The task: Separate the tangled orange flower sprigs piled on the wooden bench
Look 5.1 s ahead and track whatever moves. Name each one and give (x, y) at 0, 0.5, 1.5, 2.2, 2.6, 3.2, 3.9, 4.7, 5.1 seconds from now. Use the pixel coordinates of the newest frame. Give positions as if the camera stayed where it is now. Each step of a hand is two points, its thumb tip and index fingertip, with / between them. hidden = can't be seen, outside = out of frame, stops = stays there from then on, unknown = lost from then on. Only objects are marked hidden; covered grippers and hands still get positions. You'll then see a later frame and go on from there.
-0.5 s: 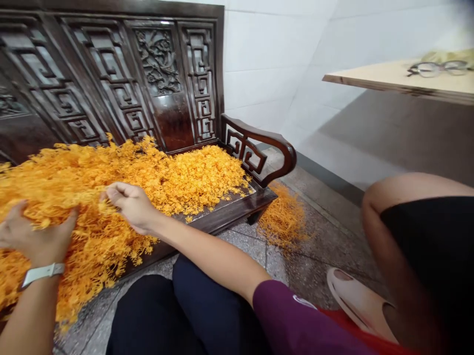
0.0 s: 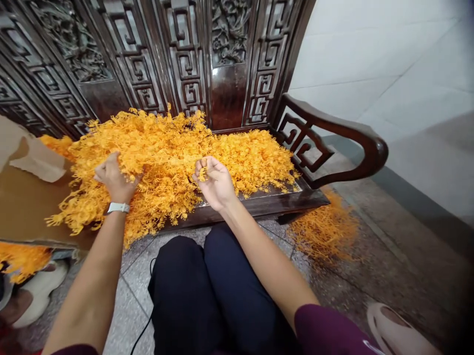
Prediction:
long orange flower sprig: (170, 166) (193, 157) (298, 187) (240, 182) (208, 157) (200, 159) (223, 177) (210, 164) (212, 165)
left hand: (145, 171)/(119, 152) (149, 174)/(121, 153) (213, 173)/(210, 145) (250, 159)/(242, 169) (210, 136)/(212, 150) (197, 139)/(200, 155) (226, 158)/(216, 171) (212, 142)/(210, 155) (215, 145)/(213, 157)
right hand: (203, 160)/(207, 167) (223, 159)/(228, 161) (317, 177)/(318, 189) (255, 179)/(256, 201) (233, 194)/(237, 218) (219, 176)/(227, 178) (243, 162)/(239, 166) (226, 207)/(222, 215) (294, 169)/(285, 156)

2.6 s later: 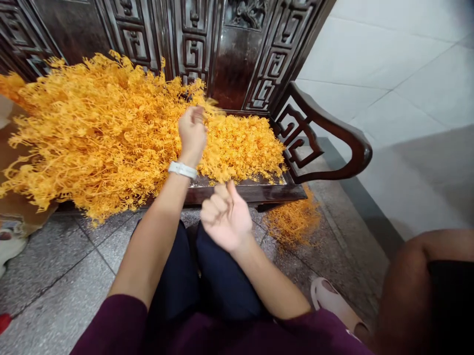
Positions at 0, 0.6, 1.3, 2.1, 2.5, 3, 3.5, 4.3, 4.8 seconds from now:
long orange flower sprig: (207, 133) (196, 136) (220, 158) (206, 143) (208, 144) (205, 149) (207, 149) (231, 162) (250, 164)
left hand: (212, 108)/(210, 126) (195, 111)/(196, 130) (226, 138)/(213, 151) (211, 118)/(207, 133) (215, 121)/(209, 136) (213, 121)/(206, 137) (217, 121)/(209, 137) (240, 143)/(231, 152) (253, 162)/(251, 159)
right hand: (230, 178)/(231, 203) (219, 156)/(226, 159) (245, 145)/(239, 149) (223, 191)/(217, 199) (308, 157)/(297, 143) (256, 195)/(255, 197) (323, 267)/(305, 259) (256, 152)/(258, 149) (270, 149)/(265, 156)

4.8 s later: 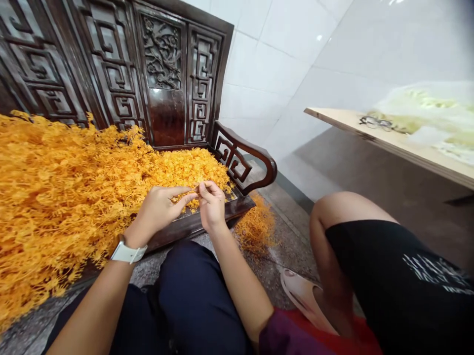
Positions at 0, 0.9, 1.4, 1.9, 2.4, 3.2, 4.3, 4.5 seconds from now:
long orange flower sprig: (191, 199) (174, 201) (175, 196) (177, 212) (175, 205) (169, 215) (173, 206) (180, 209)
left hand: (192, 197)/(193, 194) (174, 184)/(173, 185) (179, 183)/(177, 183) (179, 178)/(178, 175) (184, 181)/(180, 181) (173, 184)/(170, 188) (171, 172)/(175, 170) (191, 188)/(186, 181)
right hand: (201, 184)/(201, 189) (262, 267)/(253, 266) (198, 175)/(201, 172) (180, 196)/(182, 194) (183, 185)/(182, 183) (173, 195)/(175, 201) (173, 191)/(174, 187) (187, 185)/(190, 185)

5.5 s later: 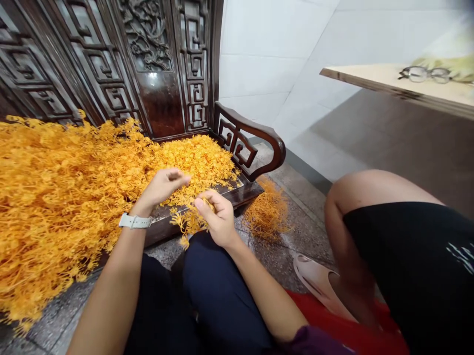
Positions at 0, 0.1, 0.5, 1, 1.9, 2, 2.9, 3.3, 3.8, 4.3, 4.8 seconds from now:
long orange flower sprig: (191, 212) (196, 215) (196, 214) (193, 207) (180, 223) (180, 223) (176, 229) (198, 205) (199, 206) (183, 226) (182, 227)
left hand: (190, 180)/(186, 183) (191, 210)/(187, 209) (173, 153)/(175, 161) (209, 199)/(201, 187) (186, 187)/(181, 188) (188, 185)/(181, 187) (174, 175)/(171, 184) (199, 207)/(198, 203) (180, 196)/(179, 189) (193, 181)/(189, 175) (184, 178)/(176, 173)
right hand: (196, 200)/(196, 208) (203, 198)/(204, 206) (201, 199)/(203, 206) (209, 186)/(204, 178) (182, 195)/(188, 200) (183, 195)/(190, 201) (188, 209)/(188, 214) (209, 189)/(211, 189) (217, 188)/(217, 190) (186, 202)/(188, 205) (184, 209)/(187, 214)

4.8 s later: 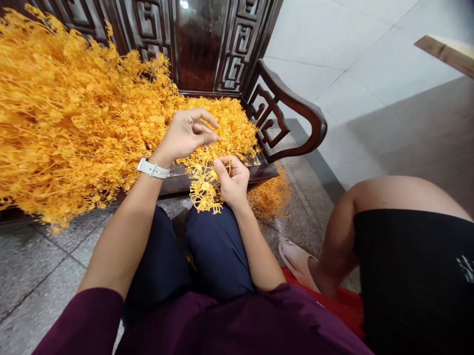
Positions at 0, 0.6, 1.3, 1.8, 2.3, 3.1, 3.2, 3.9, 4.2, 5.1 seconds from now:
long orange flower sprig: (209, 180) (209, 185) (214, 166) (216, 164) (222, 167) (228, 160) (231, 160) (231, 173) (215, 178) (213, 176)
left hand: (220, 131)/(211, 125) (190, 185)/(186, 179) (218, 130)/(213, 146) (226, 141)/(214, 145) (180, 91)/(184, 105) (228, 153)/(225, 145) (230, 153)/(226, 147) (226, 144)/(218, 145) (194, 115)/(189, 116) (208, 139)/(199, 134)
right hand: (216, 163)/(215, 169) (224, 166)/(223, 169) (232, 160)/(231, 165) (228, 161)/(228, 167) (238, 160)/(235, 156) (227, 165)/(236, 144) (227, 164)/(240, 143) (227, 168)/(224, 173) (220, 185)/(217, 189) (232, 135)/(237, 129)

